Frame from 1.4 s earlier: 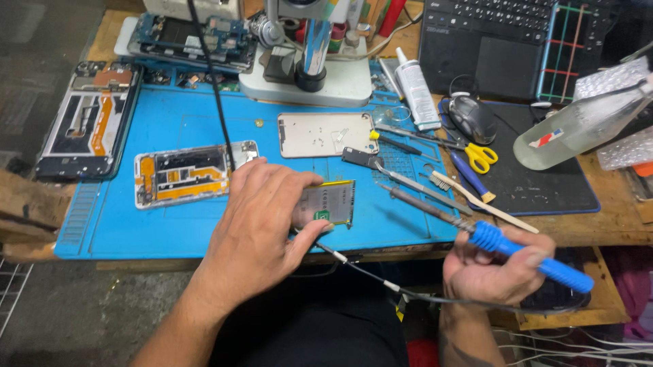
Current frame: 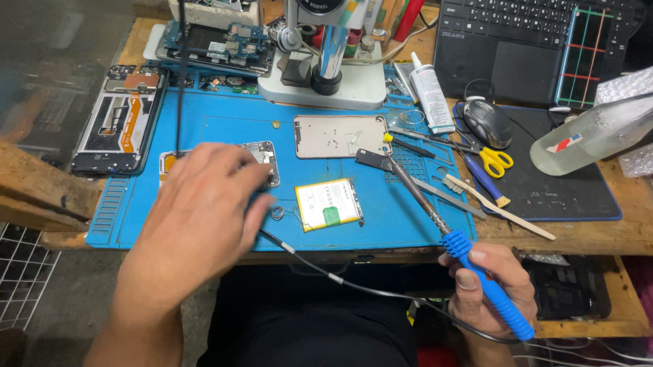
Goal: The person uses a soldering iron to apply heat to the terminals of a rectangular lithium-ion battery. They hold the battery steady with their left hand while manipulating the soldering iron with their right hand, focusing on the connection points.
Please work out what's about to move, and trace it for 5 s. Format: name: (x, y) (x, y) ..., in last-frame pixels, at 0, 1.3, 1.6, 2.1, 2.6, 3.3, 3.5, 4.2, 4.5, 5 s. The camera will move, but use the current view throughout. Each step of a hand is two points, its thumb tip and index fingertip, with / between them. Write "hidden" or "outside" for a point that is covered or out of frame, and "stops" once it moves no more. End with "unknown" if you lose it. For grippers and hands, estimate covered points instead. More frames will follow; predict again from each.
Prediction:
blue-handled soldering iron: (455, 243) (469, 256) (468, 254) (468, 254) (468, 255) (456, 259) (455, 271) (440, 290) (441, 297) (455, 299)
small coil of solder wire: (278, 213) (368, 192) (368, 192) (369, 192) (370, 193) hidden hidden (202, 142) stops
left hand: (267, 202)/(265, 170) (340, 201)/(357, 192) (343, 202)/(356, 193) (346, 202)/(357, 194) (345, 202)/(358, 196) (182, 120)/(178, 113) (179, 116)/(180, 116) (264, 183)/(270, 144) (312, 204)/(323, 164) (255, 191)/(257, 161)
right hand: (461, 270)/(481, 250) (496, 276)/(500, 260) (495, 274)/(500, 260) (495, 274)/(499, 258) (497, 274)/(499, 260) (474, 282)/(475, 264) (474, 306)/(465, 285) (464, 355)/(437, 321) (461, 353)/(432, 330) (482, 363)/(451, 328)

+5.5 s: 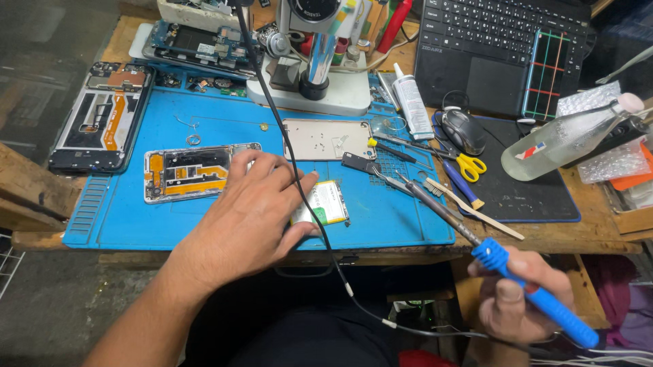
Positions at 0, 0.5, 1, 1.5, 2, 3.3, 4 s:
blue-handled soldering iron: (488, 253) (483, 233) (469, 230) (467, 231) (465, 229) (462, 227) (467, 225)
rectangular lithium-ion battery: (319, 204) (331, 197) stops
left hand: (315, 232)/(315, 176) (312, 221)/(334, 156) (311, 222)/(332, 173) stops
right hand: (500, 276)/(517, 258) (536, 247)/(503, 233) (517, 240)/(492, 233) (514, 243)/(496, 231) (506, 242)/(491, 231) (505, 238)/(489, 229) (513, 230)/(495, 226)

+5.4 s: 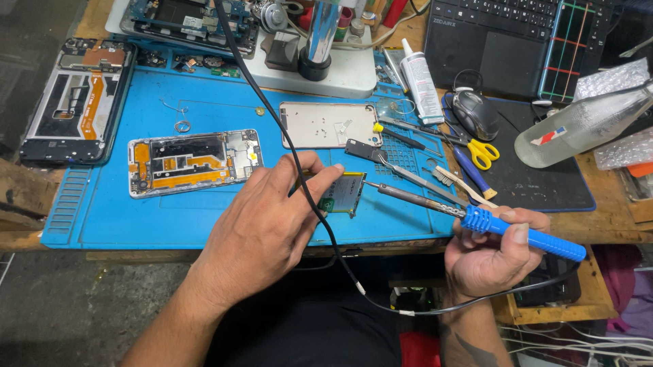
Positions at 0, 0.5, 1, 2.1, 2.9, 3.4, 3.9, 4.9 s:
blue-handled soldering iron: (475, 219) (479, 222) (476, 221) (477, 221) (476, 220) (475, 220) (485, 223) (489, 271)
rectangular lithium-ion battery: (340, 193) (340, 193) (340, 194) (339, 193) (339, 193) (339, 193) (338, 192) (318, 194)
left hand: (313, 219)/(336, 167) (314, 220)/(335, 168) (313, 220)/(334, 167) (312, 220)/(335, 166) (312, 222)/(335, 166) (313, 222)/(335, 167) (314, 221)/(331, 167) (314, 244)/(329, 237)
right hand: (526, 226)/(506, 222) (531, 230)/(509, 224) (526, 228)/(506, 221) (527, 226)/(507, 221) (525, 227)/(506, 222) (524, 227)/(503, 223) (540, 235)/(516, 225) (539, 275)/(530, 289)

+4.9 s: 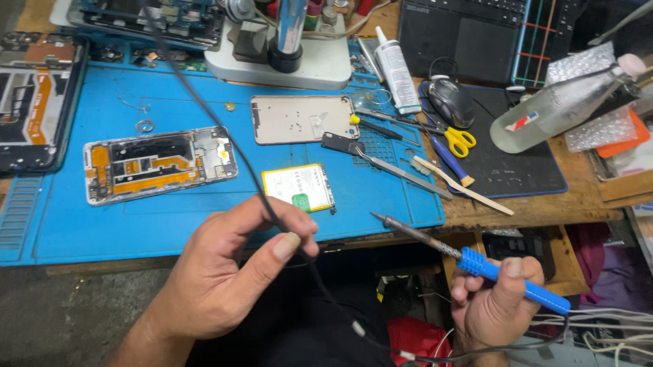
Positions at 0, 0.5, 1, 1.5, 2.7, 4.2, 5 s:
blue-handled soldering iron: (470, 260) (445, 235) (441, 241) (436, 257) (432, 287) (450, 275) (464, 240)
left hand: (291, 244)/(307, 236) (275, 254)/(282, 257) (259, 262)/(264, 265) (244, 265)/(248, 271) (238, 273)/(242, 279) stops
right hand: (518, 261)/(510, 275) (486, 231)/(475, 247) (469, 245)/(472, 248) (450, 284)/(458, 265) (460, 357)/(439, 339) (460, 309)/(471, 293) (511, 240)/(494, 251)

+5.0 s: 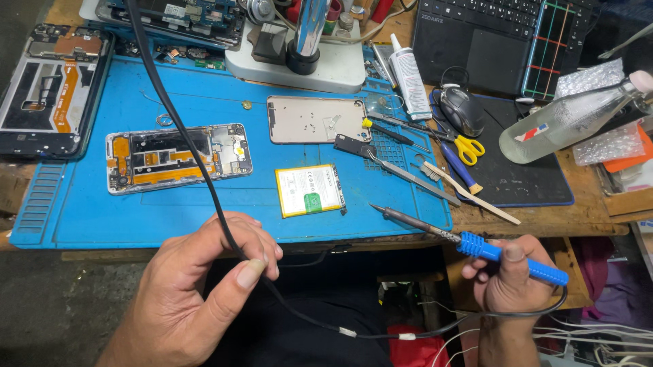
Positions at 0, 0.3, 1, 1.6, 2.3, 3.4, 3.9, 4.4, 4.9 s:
blue-handled soldering iron: (470, 244) (474, 240) (481, 207) (476, 228) (471, 223) (468, 220) (469, 220) (486, 238) (478, 237)
rectangular lithium-ion battery: (309, 191) (309, 191) (309, 191) (325, 192) (338, 187) stops
left hand: (258, 266)/(260, 269) (255, 268)/(258, 273) (267, 205)/(243, 143) (317, 219)/(319, 167) (321, 208)/(342, 159) stops
right hand: (518, 246)/(499, 256) (526, 236)/(503, 247) (518, 241)/(510, 222) (534, 245)/(508, 230) (531, 228)/(502, 223) (528, 222)/(498, 222) (528, 222)/(498, 222) (549, 242)/(515, 239) (538, 235)/(508, 234)

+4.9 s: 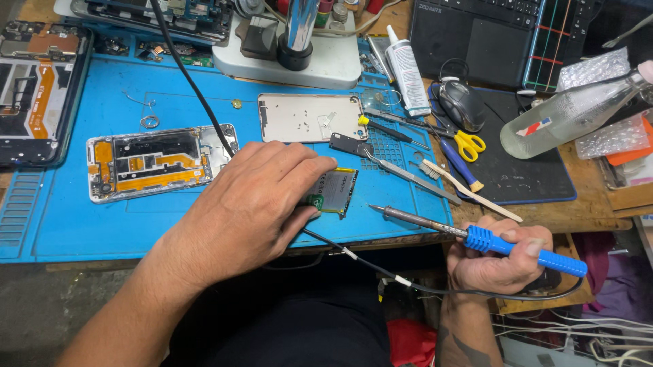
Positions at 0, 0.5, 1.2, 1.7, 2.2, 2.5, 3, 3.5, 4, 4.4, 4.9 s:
rectangular lithium-ion battery: (331, 191) (330, 191) (330, 190) (329, 192) (317, 187) (313, 203) (322, 209) stops
left hand: (315, 213)/(330, 165) (315, 213)/(330, 165) (315, 216)/(327, 165) (314, 216)/(328, 166) (317, 224)/(317, 158) (313, 235)/(310, 181) (319, 241)/(324, 180) (317, 237)/(333, 182) stops
right hand: (539, 238)/(508, 236) (538, 235)/(505, 237) (540, 234)/(507, 236) (539, 232)/(505, 236) (538, 232)/(507, 238) (538, 234)/(507, 237) (537, 245)/(508, 235) (535, 256)/(510, 241) (532, 254)/(506, 239) stops

